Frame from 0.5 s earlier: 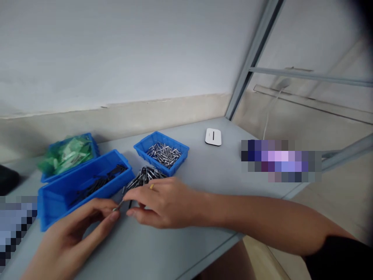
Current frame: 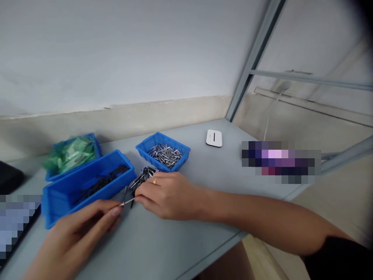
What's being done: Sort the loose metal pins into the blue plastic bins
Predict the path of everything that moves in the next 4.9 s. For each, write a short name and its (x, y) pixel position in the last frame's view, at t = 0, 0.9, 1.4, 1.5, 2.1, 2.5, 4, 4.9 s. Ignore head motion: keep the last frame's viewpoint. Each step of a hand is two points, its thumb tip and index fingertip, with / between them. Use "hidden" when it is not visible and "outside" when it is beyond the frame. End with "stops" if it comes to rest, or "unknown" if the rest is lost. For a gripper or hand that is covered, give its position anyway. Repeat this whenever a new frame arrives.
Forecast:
right hand: (131, 203)/(139, 197) (155, 166)/(153, 164) (149, 187)/(153, 186) stops

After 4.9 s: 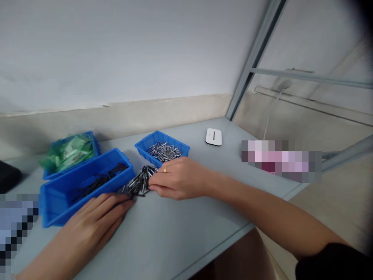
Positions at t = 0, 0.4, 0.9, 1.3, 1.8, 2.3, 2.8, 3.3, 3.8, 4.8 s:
black metal pin: hidden hidden hidden hidden (128, 204) (133, 211) (132, 212) (132, 220) (130, 222) (134, 220)
left hand: (124, 217)/(138, 204) (109, 217)/(133, 201) (121, 222)/(132, 207) (119, 219)/(129, 206) (126, 209)/(126, 207) (129, 215)/(129, 212) (127, 222)/(131, 216) (127, 220)/(127, 224) (133, 223)/(126, 235) (131, 228)/(133, 227)
right hand: (149, 187)/(155, 186) (149, 186)/(154, 185) (150, 186)/(156, 185) (149, 185)/(155, 184) (133, 216)/(136, 199) (133, 214)/(145, 207) (127, 223)/(143, 208) (131, 230)/(143, 213) (135, 222)/(123, 216) (135, 223)/(145, 215)

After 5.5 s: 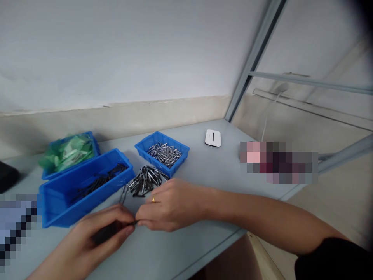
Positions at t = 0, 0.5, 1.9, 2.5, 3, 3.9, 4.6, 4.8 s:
black metal pin: (135, 222) (136, 220) (136, 220) (136, 218) (128, 215) (129, 223) (130, 220) (130, 219)
left hand: (133, 225)/(133, 228) (130, 227)/(134, 223) (132, 224)/(132, 226) (131, 227)/(132, 225) (129, 221)/(127, 219) (131, 222)/(129, 227) (130, 232)/(128, 239) (133, 241)/(127, 249)
right hand: (135, 224)/(145, 216) (136, 220)/(146, 214) (136, 222)/(147, 213) (136, 220)/(148, 212) (132, 220)/(143, 213) (134, 220)/(134, 217) (127, 238)/(118, 222) (134, 230)/(130, 227)

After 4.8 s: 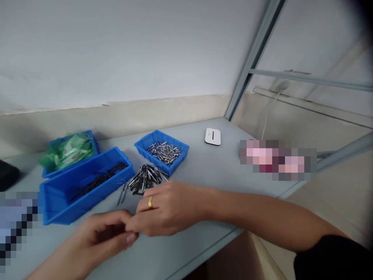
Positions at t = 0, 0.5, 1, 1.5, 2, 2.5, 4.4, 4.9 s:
left hand: (134, 239)/(127, 247) (129, 221)/(126, 221) (128, 221)/(126, 220) (128, 222)/(126, 220) (128, 223)/(127, 220) (125, 222)/(122, 224) (120, 225)/(129, 213) unknown
right hand: (133, 229)/(130, 226) (133, 220)/(134, 211) (138, 233)/(138, 226) (138, 232)/(139, 226) (137, 233)/(139, 227) (136, 236)/(127, 232) (136, 218)/(138, 210) (138, 206)/(129, 196)

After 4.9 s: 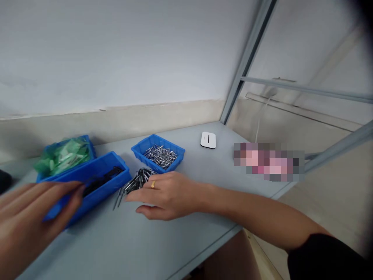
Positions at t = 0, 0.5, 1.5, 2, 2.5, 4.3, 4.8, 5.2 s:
silver metal pin: (121, 198) hidden hidden (124, 200) (133, 211) (124, 219) (122, 217) (128, 208)
right hand: (135, 209)/(126, 199) (139, 213)/(145, 207) (129, 248)/(137, 233) (128, 217)/(130, 196) (135, 215)/(144, 208) (131, 217)/(125, 209) (131, 213)/(141, 211) (136, 205)/(144, 202)

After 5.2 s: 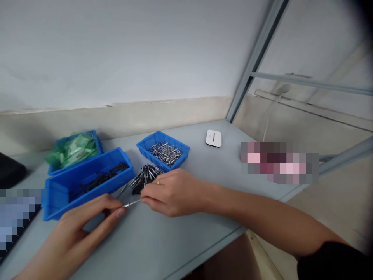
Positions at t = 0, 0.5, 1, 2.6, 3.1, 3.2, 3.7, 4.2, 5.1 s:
silver metal pin: (132, 204) (127, 201) (125, 216) (120, 212) (130, 231) (130, 229) (135, 221) stops
left hand: (127, 214)/(121, 216) (120, 211)/(116, 212) (125, 225)/(127, 216) (127, 213)/(119, 229) (124, 235)/(129, 222) (126, 237)/(129, 230) (131, 225)/(131, 234) (131, 223)/(131, 229) (130, 223)/(129, 228)
right hand: (140, 201)/(148, 199) (139, 201)/(147, 196) (133, 216)/(142, 210) (135, 221)/(126, 215) (136, 221)/(124, 219) (136, 219)/(124, 217) (138, 217)/(143, 213) (137, 219)/(147, 213) (138, 220)/(149, 214)

